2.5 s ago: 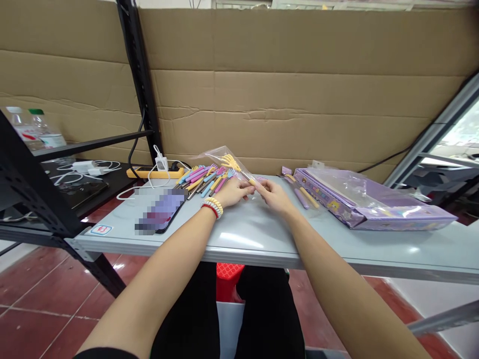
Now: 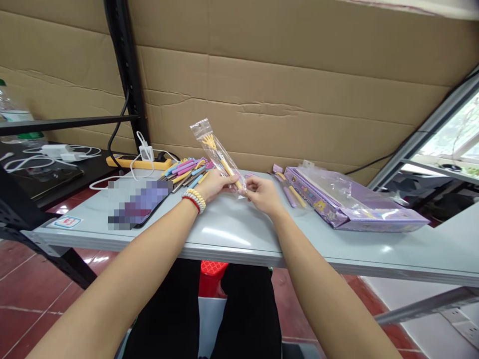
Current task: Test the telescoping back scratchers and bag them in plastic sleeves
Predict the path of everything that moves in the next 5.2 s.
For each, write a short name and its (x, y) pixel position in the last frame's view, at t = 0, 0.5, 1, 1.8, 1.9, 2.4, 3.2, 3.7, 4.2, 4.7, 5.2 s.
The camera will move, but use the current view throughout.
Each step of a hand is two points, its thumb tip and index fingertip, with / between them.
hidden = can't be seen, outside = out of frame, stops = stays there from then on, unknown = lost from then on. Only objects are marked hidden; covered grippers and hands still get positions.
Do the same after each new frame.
yellow hand-shaped back scratcher: (225, 164) (207, 157) (212, 158) (214, 160) (213, 160) (213, 158) (217, 160) (220, 161) (219, 160) (225, 159) (227, 158)
clear plastic sleeve: (219, 158) (201, 154) (208, 156) (211, 157) (210, 157) (211, 157) (214, 157) (216, 155) (217, 156) (223, 155) (226, 150)
left hand: (242, 176)/(238, 179) (226, 163)/(224, 166) (230, 168)/(227, 171) (230, 169)/(226, 169) (231, 169)/(227, 169) (230, 169)/(229, 169) (234, 172)/(233, 172) (237, 174)/(236, 176) (241, 180)/(238, 177) (241, 185)/(235, 177) (240, 184)/(236, 173)
right hand: (236, 191)/(243, 190) (240, 185)/(244, 180) (240, 190)/(245, 190) (239, 194)/(241, 190) (239, 193)/(241, 189) (240, 194)/(243, 191) (237, 198)/(236, 195) (237, 199)/(233, 193) (236, 195)/(234, 192) (234, 199)/(235, 195) (233, 204)/(234, 201)

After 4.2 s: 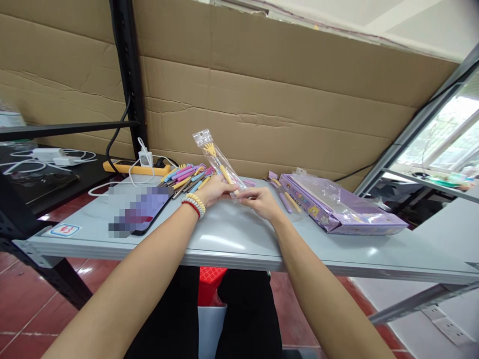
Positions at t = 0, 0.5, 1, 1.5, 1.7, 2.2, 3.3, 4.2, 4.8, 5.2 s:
yellow hand-shaped back scratcher: (221, 168) (226, 167) (229, 166) (233, 168) (234, 169) (228, 168) (239, 170) (217, 153) (213, 150) (211, 149)
clear plastic sleeve: (219, 164) (225, 163) (228, 159) (232, 163) (234, 164) (226, 163) (239, 163) (216, 146) (210, 140) (208, 140)
left hand: (242, 187)/(238, 184) (242, 192)/(236, 184) (240, 190)/(237, 180) (245, 194)/(241, 187) (246, 191)/(240, 188) (240, 182)/(237, 179) (248, 186)/(244, 188) (227, 180)/(224, 171) (222, 176)/(218, 165) (221, 177)/(217, 167)
right hand: (237, 201)/(234, 199) (235, 206)/(235, 202) (234, 210)/(235, 207) (234, 202)/(238, 202) (234, 203)/(241, 203) (234, 208)/(235, 205) (232, 203)/(247, 203) (248, 195)/(251, 197) (246, 200)/(248, 201) (246, 200)/(248, 202)

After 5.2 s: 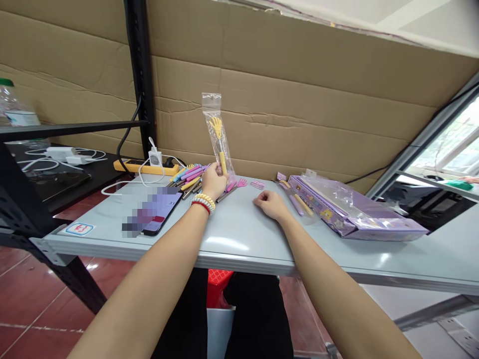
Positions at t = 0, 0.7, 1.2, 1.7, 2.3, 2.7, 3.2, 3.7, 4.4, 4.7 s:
yellow hand-shaped back scratcher: (221, 149) (229, 152) (237, 160) (241, 165) (243, 168) (240, 163) (240, 166) (240, 165) (233, 155) (225, 148)
clear plastic sleeve: (219, 140) (228, 143) (237, 152) (242, 159) (245, 160) (241, 155) (242, 158) (240, 158) (235, 146) (225, 139)
left hand: (231, 177)/(227, 167) (233, 180)/(232, 170) (240, 188)/(237, 178) (238, 191)/(240, 183) (239, 193)/(241, 184) (236, 190)/(238, 180) (235, 191)/(240, 183) (236, 191)/(237, 182) (230, 184)/(232, 173) (225, 178)/(226, 167)

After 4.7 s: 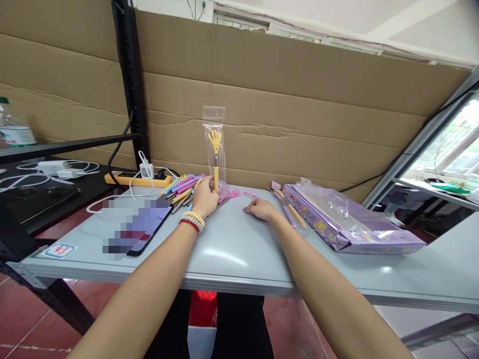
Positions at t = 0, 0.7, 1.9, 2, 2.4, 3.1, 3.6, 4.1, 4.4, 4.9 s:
yellow hand-shaped back scratcher: (216, 161) (207, 157) (206, 162) (206, 161) (210, 165) (212, 166) (213, 166) (213, 164) (213, 164) (191, 156)
clear plastic sleeve: (216, 152) (206, 146) (204, 153) (204, 152) (208, 157) (212, 159) (213, 158) (212, 155) (213, 155) (186, 145)
left hand: (217, 191)/(218, 179) (210, 186)/(208, 174) (213, 189)/(214, 180) (213, 190)/(214, 180) (216, 192)/(215, 183) (218, 194)/(215, 184) (216, 194)/(215, 183) (215, 192)/(214, 181) (215, 192)/(215, 182) (203, 183)/(199, 173)
right hand: (245, 210)/(250, 213) (246, 212)/(249, 213) (226, 215)/(220, 204) (231, 213)/(229, 203) (244, 206)/(244, 203) (251, 209)/(250, 206) stops

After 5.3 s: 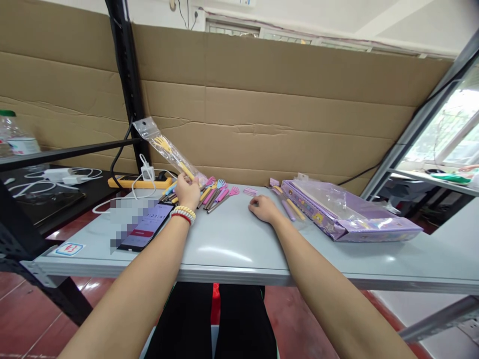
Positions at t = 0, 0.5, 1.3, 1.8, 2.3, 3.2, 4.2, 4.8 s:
yellow hand-shaped back scratcher: (177, 161) (187, 160) (227, 172) (226, 172) (229, 173) (246, 188) stops
clear plastic sleeve: (168, 152) (182, 152) (230, 164) (230, 166) (233, 166) (252, 187) (255, 187) (254, 178)
left hand: (196, 178)/(190, 173) (203, 183)/(200, 175) (219, 197)/(221, 185) (220, 197)/(222, 188) (220, 198)/(223, 189) (224, 197)/(228, 192) (222, 187)/(226, 189) (235, 199)/(229, 198)
right hand: (249, 206)/(250, 205) (249, 207)/(249, 205) (249, 207)/(248, 205) (249, 207)/(248, 205) (249, 207)/(248, 205) (252, 185)/(251, 184) (261, 193)/(257, 176) (232, 204)/(232, 205)

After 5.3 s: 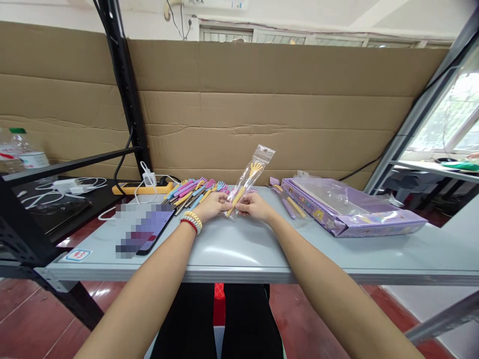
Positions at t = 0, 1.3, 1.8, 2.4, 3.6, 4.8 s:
yellow hand-shaped back scratcher: (242, 188) (239, 187) (224, 178) (200, 165) (215, 163) (227, 169)
clear plastic sleeve: (248, 181) (241, 181) (224, 171) (197, 159) (214, 153) (228, 158)
left hand: (238, 207)/(232, 202) (238, 209)/(228, 200) (230, 201)/(225, 194) (211, 188)/(209, 182) (218, 193)/(218, 182) (225, 197)/(227, 186)
right hand: (232, 207)/(237, 211) (232, 207)/(238, 208) (235, 210)/(238, 212) (236, 211)/(238, 213) (236, 212)/(237, 213) (258, 219)/(259, 221)

